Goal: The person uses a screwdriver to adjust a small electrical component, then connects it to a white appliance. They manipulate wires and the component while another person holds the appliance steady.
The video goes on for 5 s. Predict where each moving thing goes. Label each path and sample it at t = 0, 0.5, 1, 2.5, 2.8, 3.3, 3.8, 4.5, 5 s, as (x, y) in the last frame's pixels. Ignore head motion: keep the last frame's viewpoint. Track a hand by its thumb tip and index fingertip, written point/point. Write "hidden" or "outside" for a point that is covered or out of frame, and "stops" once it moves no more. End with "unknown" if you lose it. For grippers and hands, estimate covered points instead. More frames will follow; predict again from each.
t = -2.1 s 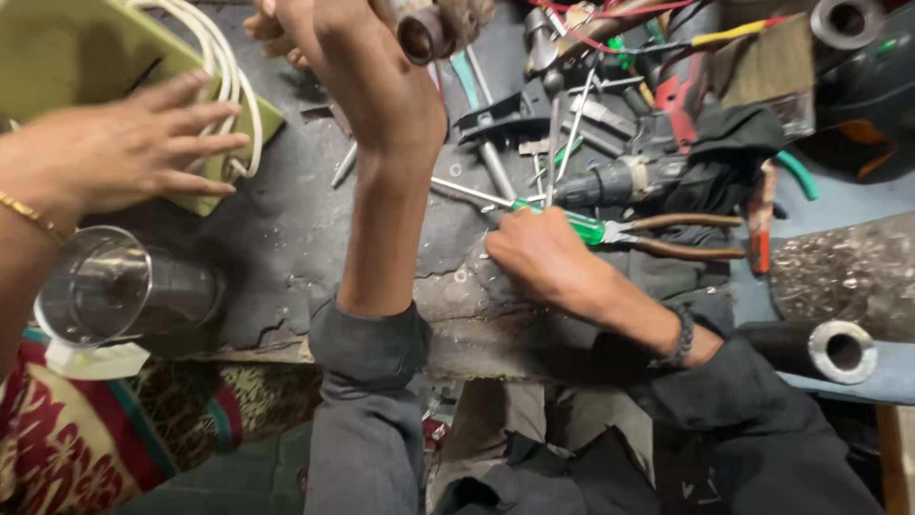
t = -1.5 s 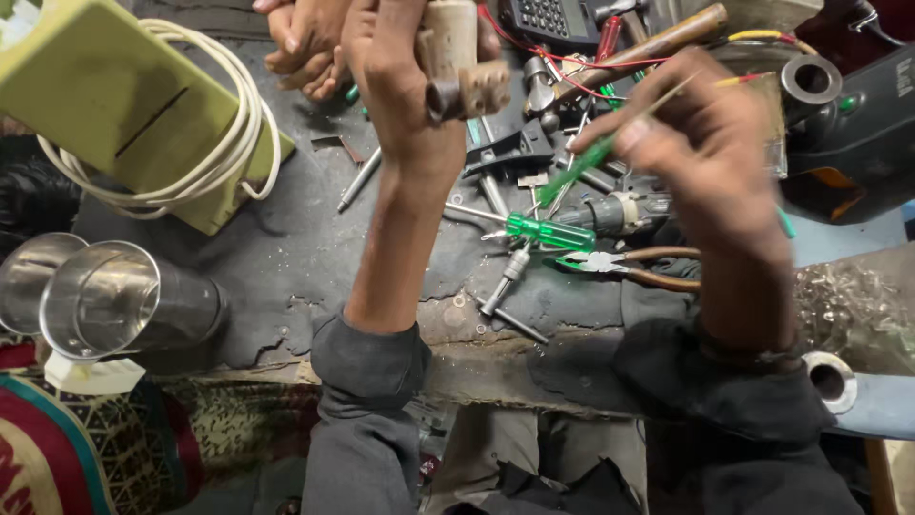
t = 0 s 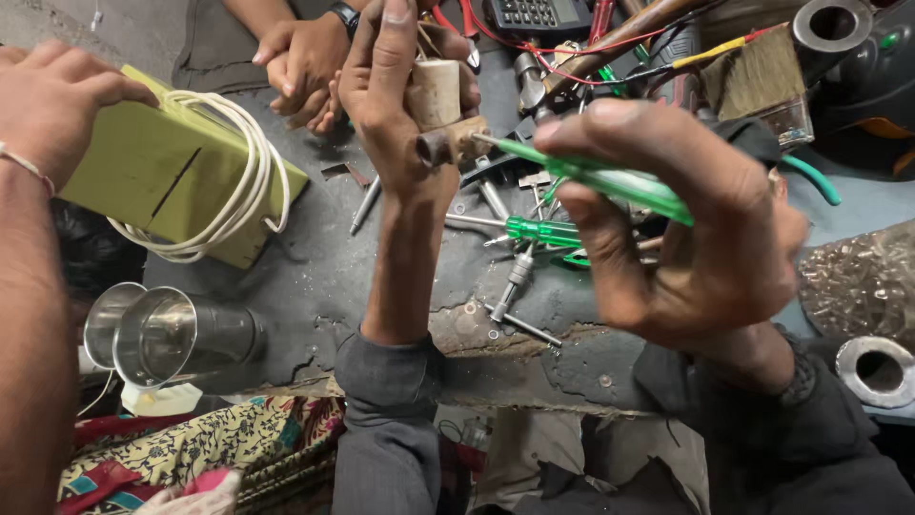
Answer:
slim green tester screwdriver: (586, 175) (607, 174) (607, 161) (709, 163) (706, 169) (666, 187) (678, 203) (583, 224) (498, 253)
small beige electrical component with wires: (443, 114) (453, 113) (490, 115) (561, 113) (563, 117) (554, 136) (544, 141) (492, 157) (458, 222)
left hand: (390, 13)/(434, 25) (397, 14)/(427, 13) (443, 29)/(471, 38) (548, 59)/(549, 24) (541, 68)/(555, 27) (530, 96)/(547, 50) (534, 98)/(537, 55) (473, 103)/(494, 107) (435, 170)/(458, 172)
right hand: (575, 177)/(626, 114) (602, 189)/(633, 121) (617, 184)/(633, 146) (688, 187)/(729, 133) (688, 199)/(716, 144) (677, 215)/(685, 182) (662, 238)/(687, 190) (577, 240)/(597, 218) (507, 263)/(515, 244)

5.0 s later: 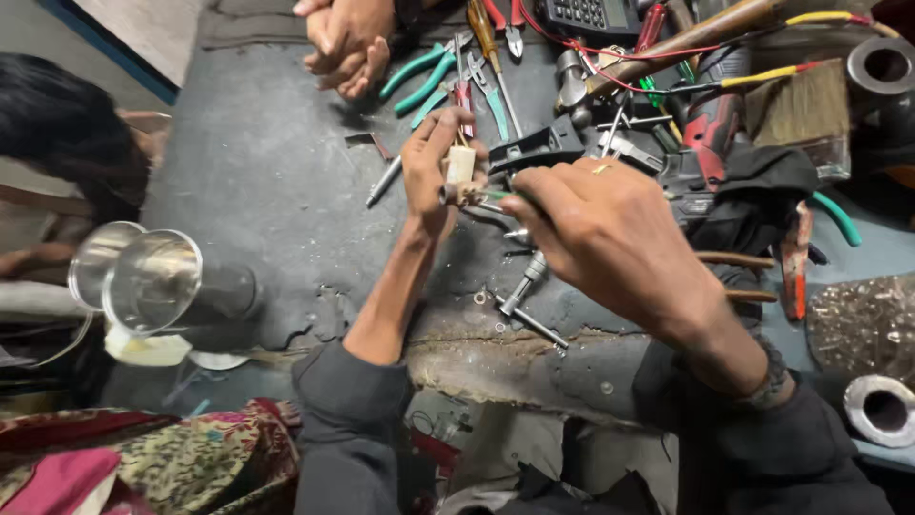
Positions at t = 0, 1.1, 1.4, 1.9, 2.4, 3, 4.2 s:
slim green tester screwdriver: (503, 197) (533, 197) (498, 203) (529, 206) (513, 185) (518, 197) (504, 207)
left hand: (444, 111)/(470, 119) (442, 124)/(466, 126) (440, 130)/(465, 132) (441, 131)/(464, 135) (438, 125)/(474, 124) (425, 132)/(450, 137) (425, 127)/(452, 125)
right hand: (513, 211)/(525, 189) (544, 207)/(506, 198) (532, 209)/(519, 206) (527, 217)/(524, 200) (498, 189)/(497, 178) (524, 196)/(530, 188) (505, 219)/(511, 198)

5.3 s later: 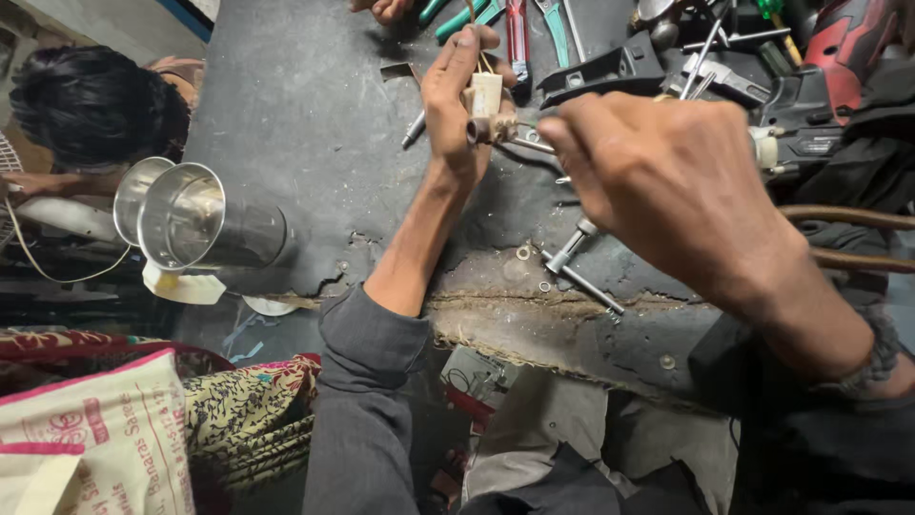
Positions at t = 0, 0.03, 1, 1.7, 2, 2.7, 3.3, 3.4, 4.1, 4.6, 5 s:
right hand: (555, 142)/(578, 131) (553, 143)/(578, 138) (546, 144)/(568, 122) (540, 144)/(545, 98) (546, 145)/(547, 100) (554, 150)/(543, 104) (536, 157)/(540, 106) (541, 145)/(543, 107) (539, 141)/(560, 119) (527, 139)/(521, 82) (526, 135)/(544, 64)

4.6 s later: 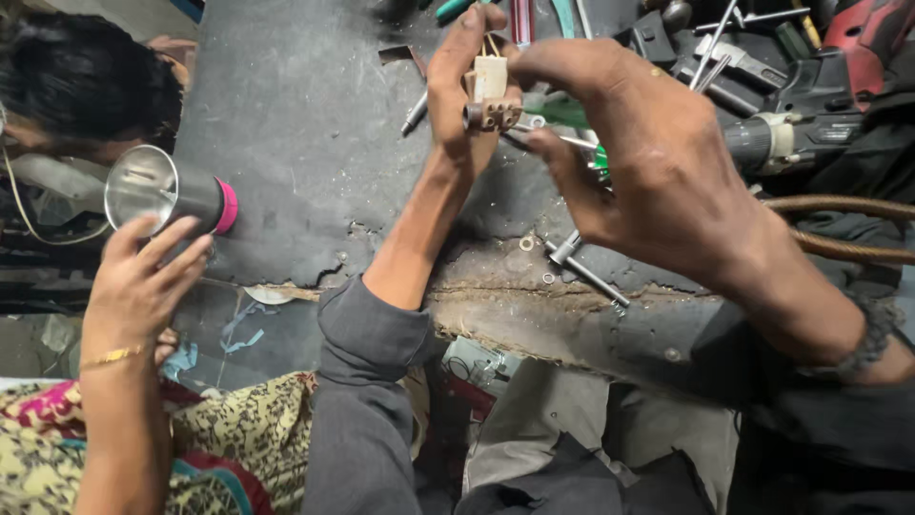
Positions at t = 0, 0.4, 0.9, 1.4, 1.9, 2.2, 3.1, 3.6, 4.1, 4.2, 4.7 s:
slim green tester screwdriver: (565, 112) (580, 109) (587, 115) (575, 127) (553, 127) (549, 131) (546, 138) (568, 136) (543, 131) (537, 132) (548, 134)
left hand: (461, 15)/(496, 18) (464, 19)/(504, 26) (466, 23)/(506, 32) (475, 21)/(513, 32) (471, 16)/(509, 22) (462, 16)/(503, 21) (461, 24)/(499, 28) (465, 21)/(503, 26) stops
right hand: (544, 130)/(543, 70) (542, 125)/(568, 50) (563, 133)/(580, 76) (539, 139)/(562, 75) (536, 151)/(558, 71) (529, 152)/(552, 67) (531, 151)/(559, 74) (521, 150)/(573, 70) (515, 152)/(553, 61) (516, 153)/(548, 65) (524, 148)/(560, 69)

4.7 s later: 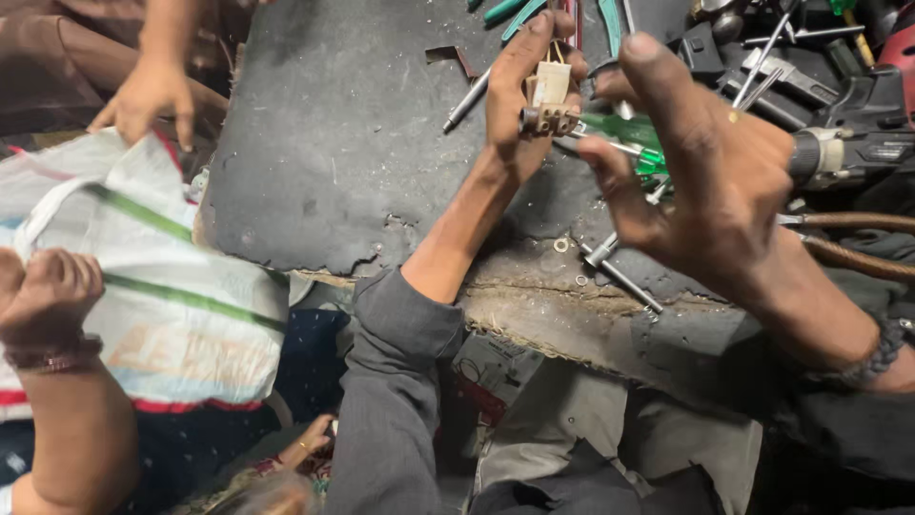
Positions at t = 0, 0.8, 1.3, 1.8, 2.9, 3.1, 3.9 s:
slim green tester screwdriver: (623, 129) (619, 130) (640, 131) (635, 127) (587, 120) (580, 121) (665, 69)
left hand: (530, 21)/(565, 25) (529, 24)/(565, 28) (529, 22)/(564, 28) (530, 25)/(569, 29) (535, 24)/(568, 29) (532, 25)/(566, 30) (548, 24)/(568, 39)
right hand: (590, 144)/(653, 64) (586, 136)/(639, 58) (604, 129)/(654, 66) (605, 139)/(643, 74) (585, 142)/(612, 127) (589, 152)/(601, 134) (689, 64)/(685, 56)

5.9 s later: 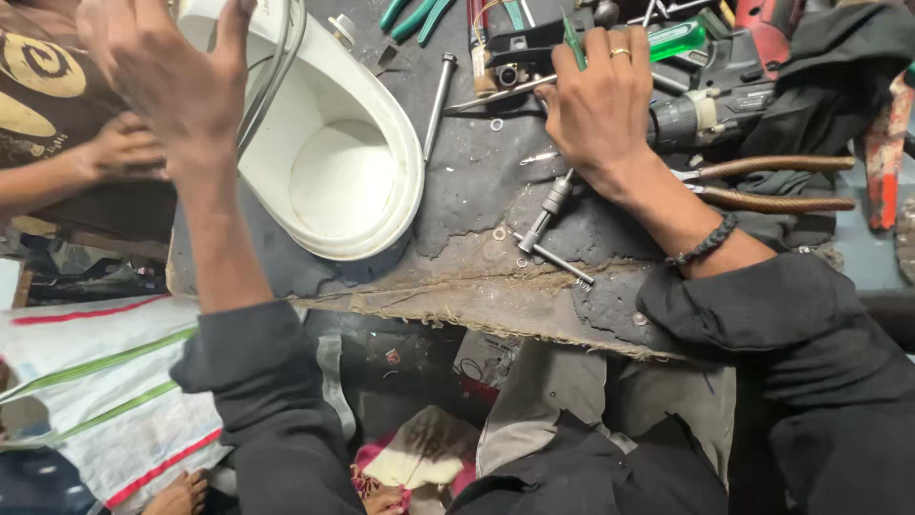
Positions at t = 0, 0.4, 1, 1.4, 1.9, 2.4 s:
white appliance with grey cord: hidden (315, 134) (425, 210) (425, 199) (416, 192) (418, 270)
right hand: (547, 93)/(567, 71) (552, 91)/(569, 73) (551, 90)/(568, 54) (552, 121)/(535, 85) (553, 183)/(559, 170) (581, 215)/(586, 191)

